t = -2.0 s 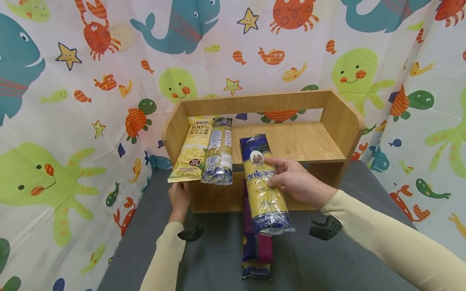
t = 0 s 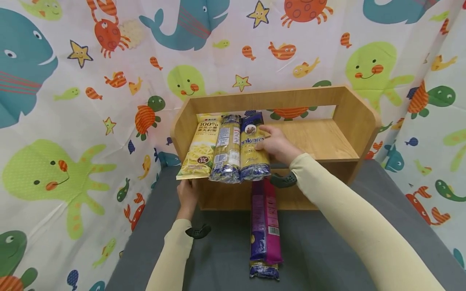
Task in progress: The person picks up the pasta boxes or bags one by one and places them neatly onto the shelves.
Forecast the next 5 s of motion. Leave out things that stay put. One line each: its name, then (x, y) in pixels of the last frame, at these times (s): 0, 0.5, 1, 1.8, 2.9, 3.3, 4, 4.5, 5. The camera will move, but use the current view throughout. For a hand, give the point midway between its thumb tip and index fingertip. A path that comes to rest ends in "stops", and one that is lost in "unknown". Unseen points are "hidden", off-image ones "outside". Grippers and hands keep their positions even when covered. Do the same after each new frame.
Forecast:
right hand: (259, 137) (260, 137) (260, 136) (251, 162) (234, 169) (234, 168) (289, 176) (305, 198) (279, 212)

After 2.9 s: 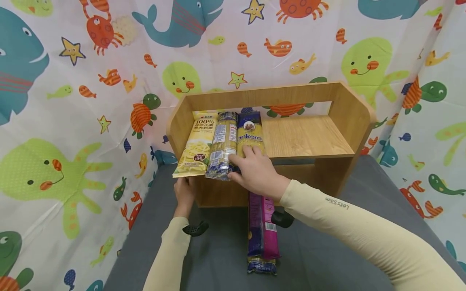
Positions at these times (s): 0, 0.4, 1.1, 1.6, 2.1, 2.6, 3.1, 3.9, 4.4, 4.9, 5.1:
pink and purple pasta bag: (263, 219) (263, 219) (263, 219) (263, 219) (263, 219) (263, 218) (266, 218) (281, 230) (295, 245) (308, 251) (315, 249)
right hand: (231, 166) (231, 166) (285, 173) (301, 194) (276, 208) (265, 204) (268, 205) (283, 219) (297, 233) (313, 242) (317, 239)

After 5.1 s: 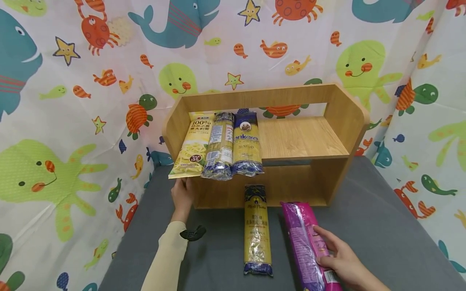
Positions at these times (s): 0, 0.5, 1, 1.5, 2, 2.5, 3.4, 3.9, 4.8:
pink and purple pasta bag: (309, 250) (331, 239) (330, 211) (305, 176) (290, 160) (282, 150) (277, 144) stops
right hand: (313, 239) (336, 219) (331, 183) (305, 157) (293, 145) (286, 138) (281, 132) stops

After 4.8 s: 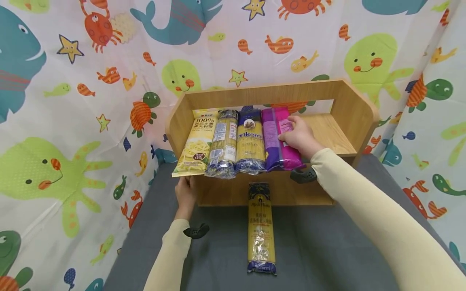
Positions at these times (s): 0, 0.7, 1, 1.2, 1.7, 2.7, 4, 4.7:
right hand: (285, 128) (279, 152) (279, 154) (279, 154) (298, 150) (303, 209) (261, 213) (261, 215)

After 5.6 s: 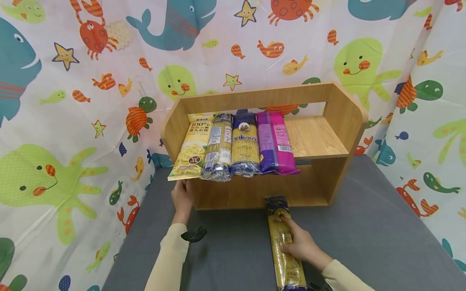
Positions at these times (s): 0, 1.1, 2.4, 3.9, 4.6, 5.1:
yellow spaghetti bag with navy ends: (285, 246) (321, 257) (350, 197) (310, 147) (307, 143) (305, 144)
right hand: (283, 231) (321, 245) (343, 171) (315, 132) (313, 130) (314, 147)

